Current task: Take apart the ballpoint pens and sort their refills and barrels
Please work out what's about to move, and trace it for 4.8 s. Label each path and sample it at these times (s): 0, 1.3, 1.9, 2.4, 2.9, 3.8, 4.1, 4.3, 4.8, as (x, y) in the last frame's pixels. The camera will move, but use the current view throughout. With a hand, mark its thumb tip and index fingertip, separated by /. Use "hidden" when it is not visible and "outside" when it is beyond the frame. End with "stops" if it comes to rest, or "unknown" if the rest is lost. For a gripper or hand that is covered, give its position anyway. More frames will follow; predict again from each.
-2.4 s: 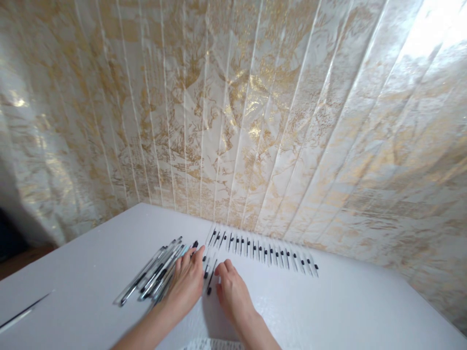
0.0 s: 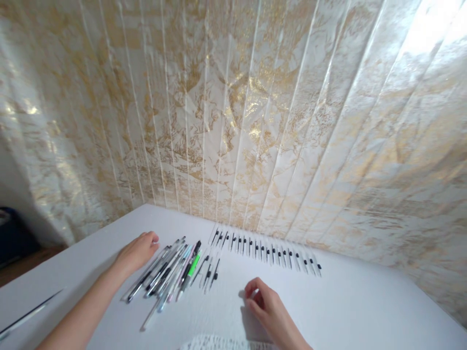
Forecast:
clear pen barrel: hidden (260, 316) (259, 313) (265, 313) (262, 300) (264, 298) (261, 300) (264, 296) (264, 297)
black ink refill: hidden (258, 316) (254, 312) (261, 313) (259, 300) (262, 298) (259, 300) (262, 296) (262, 297)
small black pen end cap: hidden hidden (280, 315) (283, 312) (284, 296) (284, 298) (285, 300) (285, 296) (282, 300)
left hand: (157, 242)/(158, 244) (251, 317)/(254, 325) (247, 311)/(245, 317) unknown
right hand: (251, 303)/(247, 297) (269, 311)/(278, 337) (282, 299)/(288, 331) (285, 302)/(293, 330) (284, 280)/(293, 311) (285, 286)/(293, 314) (286, 287)/(296, 316) (287, 285)/(294, 312) (287, 287)/(293, 311)

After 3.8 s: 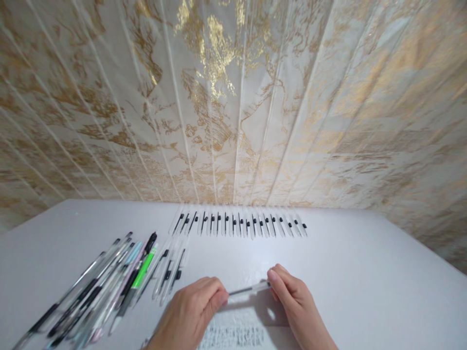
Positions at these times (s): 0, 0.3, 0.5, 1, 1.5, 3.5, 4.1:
clear pen barrel: (243, 291) (240, 294) (243, 289) (242, 290) (238, 303) (231, 286) (193, 276)
black ink refill: (240, 292) (236, 295) (240, 291) (240, 292) (234, 306) (228, 311) (195, 281)
small black pen end cap: (269, 283) (270, 286) (270, 282) (267, 288) (263, 294) hidden hidden
left hand: (224, 291)/(220, 311) (224, 301)/(222, 298) (224, 295)/(217, 317) (225, 295)/(217, 315) (225, 305)/(227, 307) unknown
right hand: (269, 269)/(281, 300) (270, 270)/(285, 299) (270, 268)/(282, 296) (272, 271)/(281, 296) (261, 277)/(277, 307) (231, 274)/(227, 281) (208, 263)/(202, 247)

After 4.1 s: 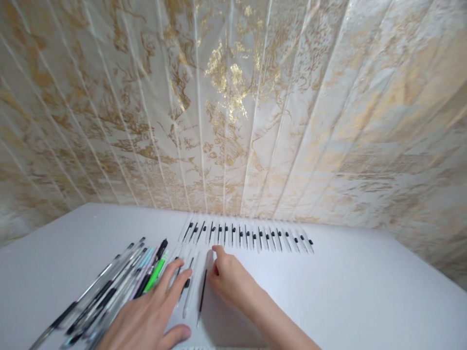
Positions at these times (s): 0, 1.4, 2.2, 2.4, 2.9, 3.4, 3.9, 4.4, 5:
clear pen barrel: (201, 285) hidden (192, 280) stops
black ink refill: (204, 290) hidden (196, 283) stops
left hand: (173, 318)/(188, 277) (188, 289)/(184, 250) (194, 296)/(187, 260) (193, 299)/(188, 260) (190, 300)/(188, 261) (188, 300)/(187, 261) (190, 302)/(188, 262) (176, 274)/(177, 248) (145, 237)/(136, 248)
right hand: (217, 272)/(210, 256) (195, 296)/(180, 281) (219, 269)/(213, 257) (216, 277)/(210, 256) (218, 272)/(204, 263) (216, 286)/(200, 277) (215, 280)/(197, 279) (218, 275)/(205, 271) (232, 290)/(231, 289)

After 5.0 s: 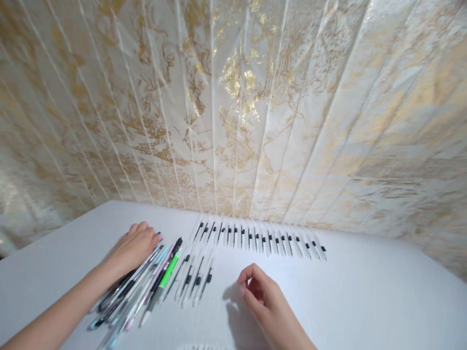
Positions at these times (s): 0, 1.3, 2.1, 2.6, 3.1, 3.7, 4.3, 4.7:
clear pen barrel: (136, 271) (252, 298) (252, 297) (251, 301) (254, 293) (248, 289) (245, 281) (225, 264)
black ink refill: (136, 271) (251, 300) (251, 299) (249, 303) (251, 296) (251, 284) (248, 278) (240, 268)
small black pen end cap: (158, 234) (262, 282) (268, 278) (271, 273) (274, 264) hidden hidden hidden
left hand: (159, 234)/(152, 244) (249, 295)/(249, 320) (254, 303)/(244, 326) (249, 293)/(247, 319) (250, 291)/(245, 334) (248, 285)/(251, 302) (242, 282)/(237, 282) (231, 269)/(227, 270)
right hand: (242, 291)/(241, 290) (257, 266)/(277, 288) (264, 262)/(283, 285) (267, 260)/(287, 279) (274, 254)/(282, 273) (260, 264)/(255, 276) (262, 263)/(257, 271) (260, 268)/(252, 269)

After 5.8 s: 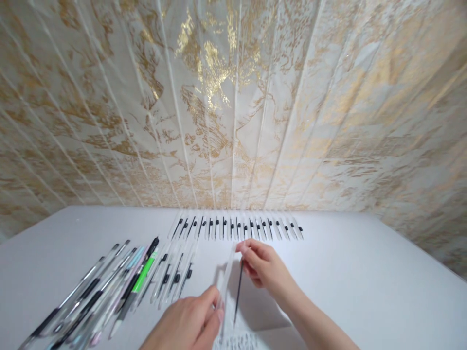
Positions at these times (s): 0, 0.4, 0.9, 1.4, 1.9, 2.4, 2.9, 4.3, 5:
clear pen barrel: (225, 280) (202, 273) (193, 278) (194, 279) (200, 285) (196, 278) (202, 280) hidden (194, 278)
black ink refill: (239, 290) (206, 277) (196, 277) (197, 278) (202, 286) (200, 282) (207, 282) hidden (198, 281)
left hand: (227, 310)/(218, 335) (192, 299)/(186, 325) (192, 297)/(183, 321) (190, 309)/(192, 291) (196, 317)/(198, 285) (194, 302)/(190, 284) (184, 308)/(195, 282) unknown
right hand: (239, 244)/(241, 255) (211, 250)/(207, 253) (207, 268)/(204, 257) (220, 278)/(207, 271) (216, 274)/(211, 277) (206, 266)/(205, 268) (220, 270)/(206, 264) (197, 278)/(190, 278) (212, 254)/(212, 262)

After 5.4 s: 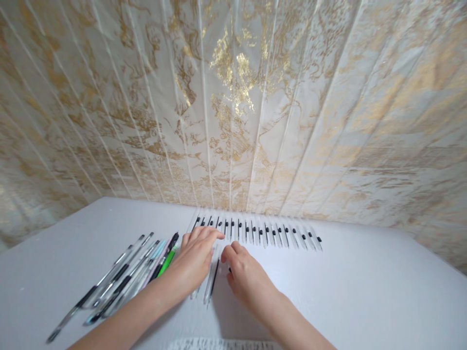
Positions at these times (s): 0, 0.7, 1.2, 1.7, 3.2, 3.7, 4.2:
clear ballpoint pen with black end: hidden (117, 270) (117, 270) (114, 267) (235, 321) (245, 311) (250, 302)
left hand: (206, 251)/(224, 241) (195, 236)/(210, 227) (145, 228)/(137, 234) (142, 227)/(134, 235) (253, 277)/(256, 320) (256, 285)/(257, 311) (259, 295)/(251, 300)
right hand: (239, 275)/(224, 262) (234, 272)/(220, 267) (236, 265)/(224, 263) (238, 260)/(227, 259) (251, 276)/(265, 301) (259, 265)/(277, 285) (260, 262)/(278, 283)

